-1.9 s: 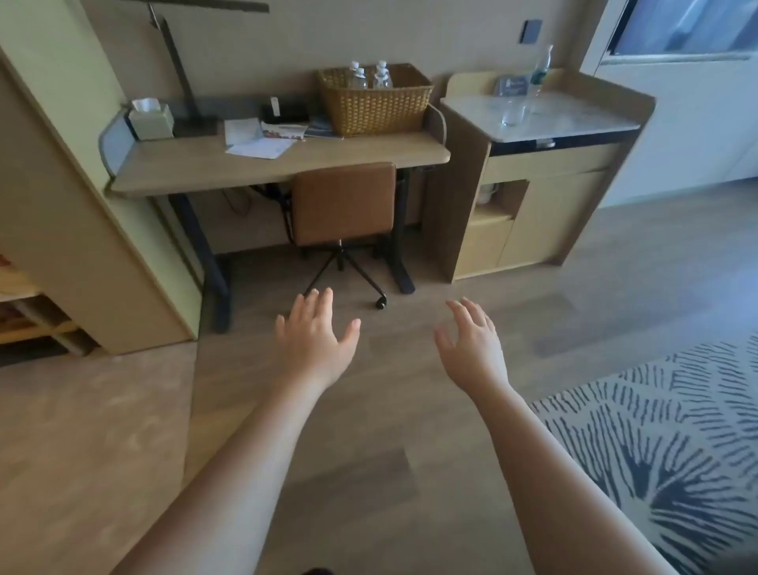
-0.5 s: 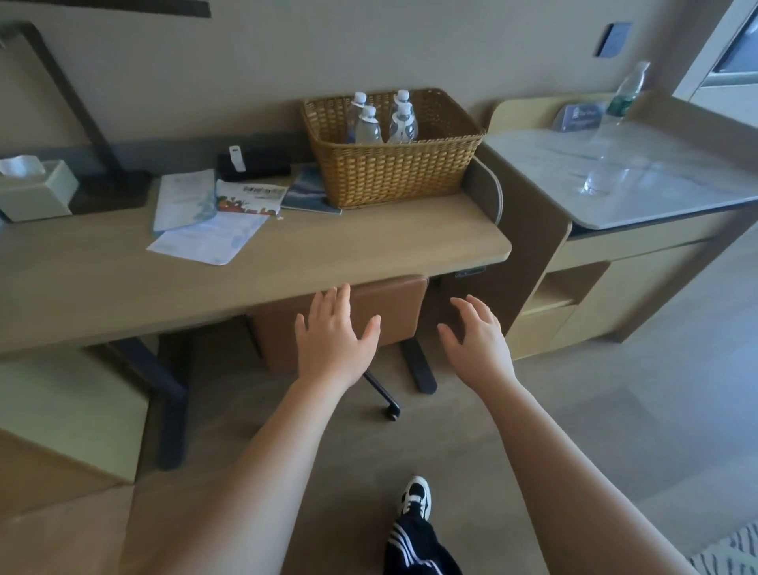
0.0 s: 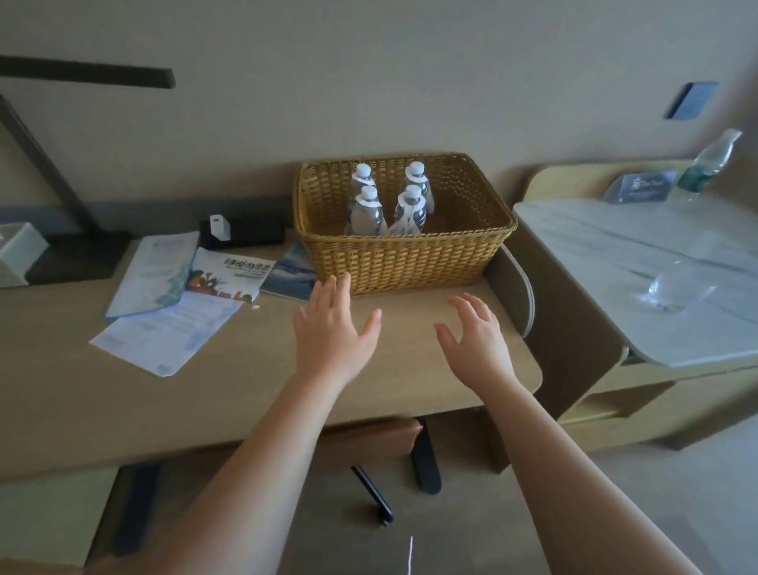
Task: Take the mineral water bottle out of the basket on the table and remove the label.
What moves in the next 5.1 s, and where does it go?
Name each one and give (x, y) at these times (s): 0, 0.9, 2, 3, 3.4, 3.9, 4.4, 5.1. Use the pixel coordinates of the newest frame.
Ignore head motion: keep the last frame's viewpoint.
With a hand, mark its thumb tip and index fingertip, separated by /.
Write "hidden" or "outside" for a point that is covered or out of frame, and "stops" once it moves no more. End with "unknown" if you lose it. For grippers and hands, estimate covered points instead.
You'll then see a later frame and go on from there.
clear water bottle with blue label: (367, 217) (366, 215) (325, 164) (156, 344) (151, 352) (159, 344) stops
clear water bottle with blue label: (410, 215) (406, 215) (403, 179) (225, 300) (216, 315) stops
white paper bottle neck tag: (362, 180) (362, 180) (362, 180) (362, 180) (362, 180) (362, 180) (362, 180) (375, 195)
white paper bottle neck tag: (405, 221) (402, 224) (407, 185) (233, 309) (222, 325) stops
white paper bottle neck tag: (368, 203) (366, 197) (317, 137) (137, 323) (131, 333) stops
left hand: (375, 307)/(343, 269) (380, 218)/(357, 193) (345, 153)/(324, 142) (180, 317)/(134, 323) (179, 333)/(127, 327) (155, 250)/(85, 220) (348, 188)/(319, 161) (375, 197)/(341, 176)
right hand: (438, 321)/(451, 294) (401, 205)/(430, 187) (390, 168)/(413, 150) (199, 302)/(214, 267) (194, 325)/(205, 281) (209, 260)/(228, 232) (394, 195)/(409, 178) (405, 199)/(416, 164)

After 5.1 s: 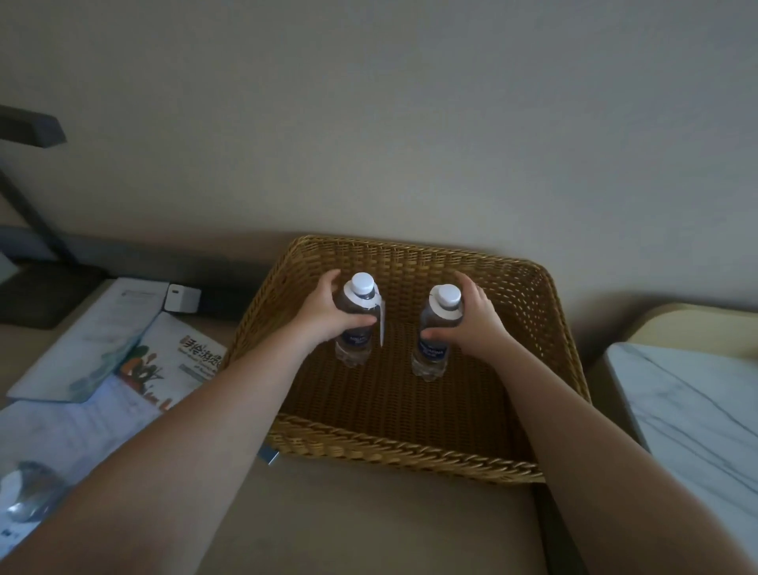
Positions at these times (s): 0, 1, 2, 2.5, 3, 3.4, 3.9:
clear water bottle with blue label: (358, 319) (175, 258) (142, 522) (129, 530) (127, 536) stops
clear water bottle with blue label: (437, 332) (321, 273) (200, 505) (216, 515) (199, 525) (249, 535) (312, 549)
white paper bottle neck tag: (445, 311) (358, 275) (192, 477) (209, 491) (219, 557) (256, 570) outside
white paper bottle neck tag: (378, 314) (193, 233) (97, 528) (67, 554) (67, 572) stops
left hand: (375, 321)/(340, 270) (191, 236)/(167, 184) (139, 555)/(103, 497) (129, 559)/(48, 503) (198, 545)/(172, 504) (247, 542)/(224, 509) (324, 556)/(293, 508)
right hand: (420, 334)/(456, 275) (289, 272)/(312, 203) (145, 539)/(187, 455) (164, 563)/(210, 453) (187, 499)/(200, 449) (246, 507)/(246, 475) (316, 524)/(312, 495)

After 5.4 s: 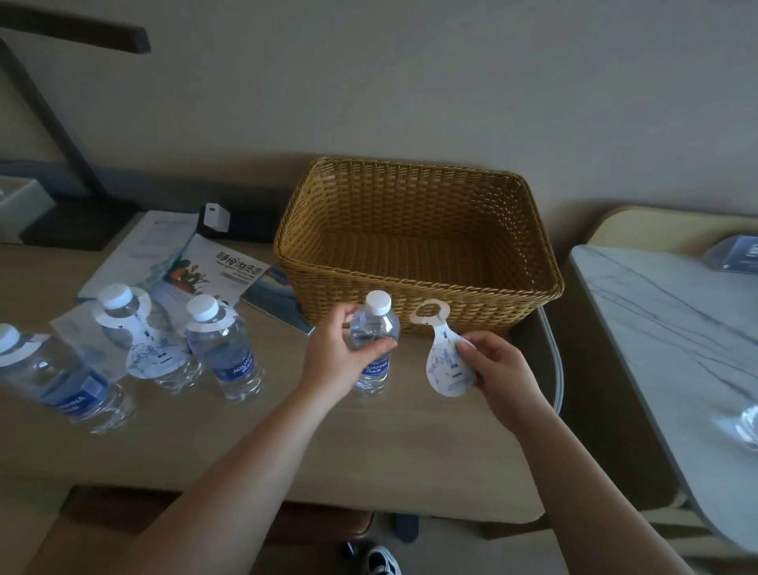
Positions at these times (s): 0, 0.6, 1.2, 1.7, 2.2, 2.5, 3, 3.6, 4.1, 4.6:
clear water bottle with blue label: (225, 349) (225, 349) (225, 349) (225, 349) (230, 345) (235, 345) (238, 351) (290, 337) (306, 335) (307, 335)
white paper bottle neck tag: (447, 354) (499, 396) (491, 400) stops
white paper bottle neck tag: (216, 322) (216, 322) (216, 322) (216, 322) (220, 320) (244, 348) (232, 323) (456, 352) (500, 396) (504, 398)
left hand: (394, 343)/(364, 310) (392, 345)/(365, 314) (392, 344)/(350, 298) (211, 359)/(178, 335) (236, 342)/(203, 310) (236, 335)/(217, 305) (245, 342)/(217, 309) (303, 333)/(273, 311) (316, 331)/(288, 307) (317, 332)/(287, 306)
right hand: (458, 344)/(452, 343) (514, 389)/(515, 389) (476, 368)/(487, 341) (288, 333)/(286, 318) (233, 336)/(218, 302) (254, 339)/(256, 320) (245, 294)/(244, 300) (471, 337)/(469, 340) (516, 384)/(513, 383) (504, 394)/(516, 378)

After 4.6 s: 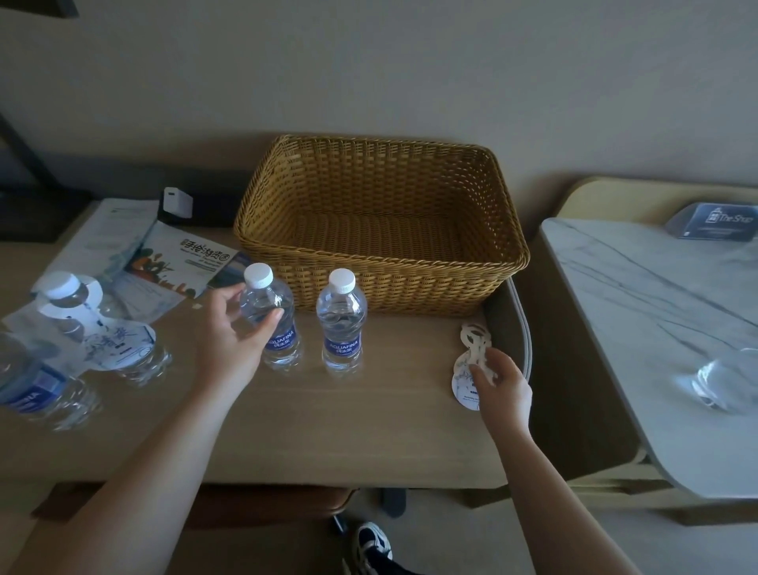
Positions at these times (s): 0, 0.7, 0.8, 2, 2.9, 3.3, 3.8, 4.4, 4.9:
clear water bottle with blue label: (104, 328) (104, 328) (104, 328) (139, 350) (142, 354) (179, 342) (225, 347) stops
white paper bottle neck tag: (111, 338) (111, 338) (111, 338) (151, 358) (131, 295) (287, 268) (467, 369) (473, 372) (474, 362)
left hand: (282, 313)/(249, 287) (140, 343)/(85, 321) (103, 346)/(31, 327) (122, 344)/(92, 319) (136, 336)/(116, 308) (204, 333)/(157, 306) (252, 345)/(207, 311) stops
right hand: (474, 365)/(486, 349) (265, 378)/(262, 373) (230, 376)/(225, 372) (134, 343)/(132, 307) (140, 255)/(135, 266) (311, 241)/(301, 247) (481, 349)/(480, 354) (487, 365)/(495, 354) (446, 388)/(463, 365)

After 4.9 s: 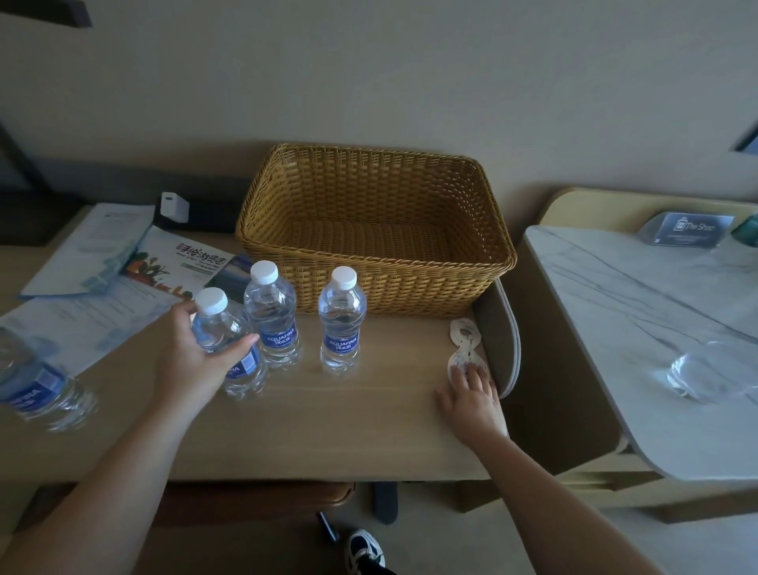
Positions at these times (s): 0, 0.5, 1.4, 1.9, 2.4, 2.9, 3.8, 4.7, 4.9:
clear water bottle with blue label: (33, 382) (33, 382) (41, 364) (84, 384) (122, 398) (131, 400) (142, 393) (149, 390) (155, 389)
white paper bottle neck tag: outside outside outside (59, 379) (116, 409) (84, 376) (462, 361) stops
left hand: (256, 338)/(210, 308) (212, 353)/(174, 322) (1, 356)/outside (51, 380)/outside (87, 407)/(57, 356) (118, 396)/(59, 366) (156, 386)/(83, 371) (158, 385)/(84, 373) (164, 383)/(86, 353)
right hand: (440, 384)/(455, 362) (340, 407)/(343, 372) outside (73, 366)/(45, 335) (110, 393)/(110, 398) (68, 348)/(60, 351) (468, 342)/(473, 341) (333, 403)/(343, 373) (220, 382)/(244, 324)

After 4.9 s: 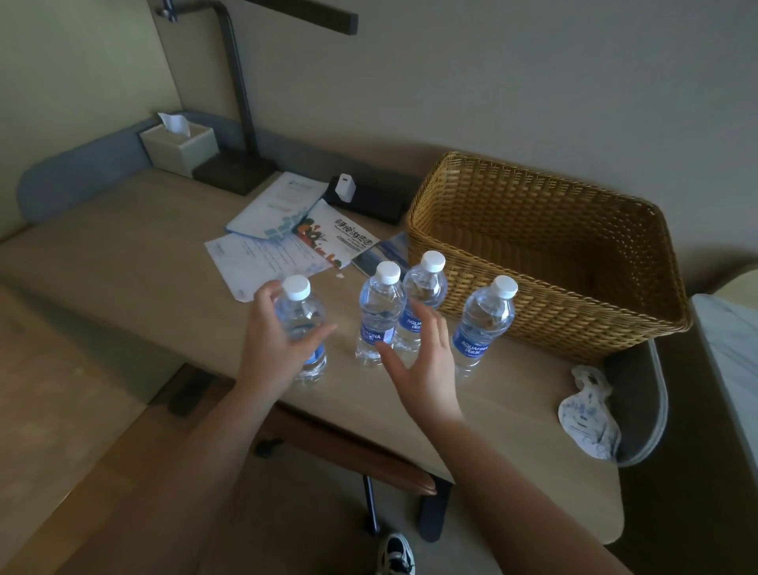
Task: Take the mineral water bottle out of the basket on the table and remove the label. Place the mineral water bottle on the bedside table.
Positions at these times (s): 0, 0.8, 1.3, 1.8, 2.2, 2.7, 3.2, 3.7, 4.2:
clear water bottle with blue label: (302, 331) (291, 324) (293, 325) (385, 349) (621, 520) hidden hidden hidden hidden
clear water bottle with blue label: (380, 313) (357, 320) (354, 333) (446, 384) outside hidden hidden hidden hidden
left hand: (333, 327)/(288, 285) (322, 318)/(289, 285) (321, 323)/(291, 285) (418, 361)/(396, 307) (677, 558)/(666, 478) unknown
right hand: (378, 342)/(409, 300) (338, 312)/(369, 258) (329, 338)/(356, 294) (418, 383)/(463, 342) outside unknown

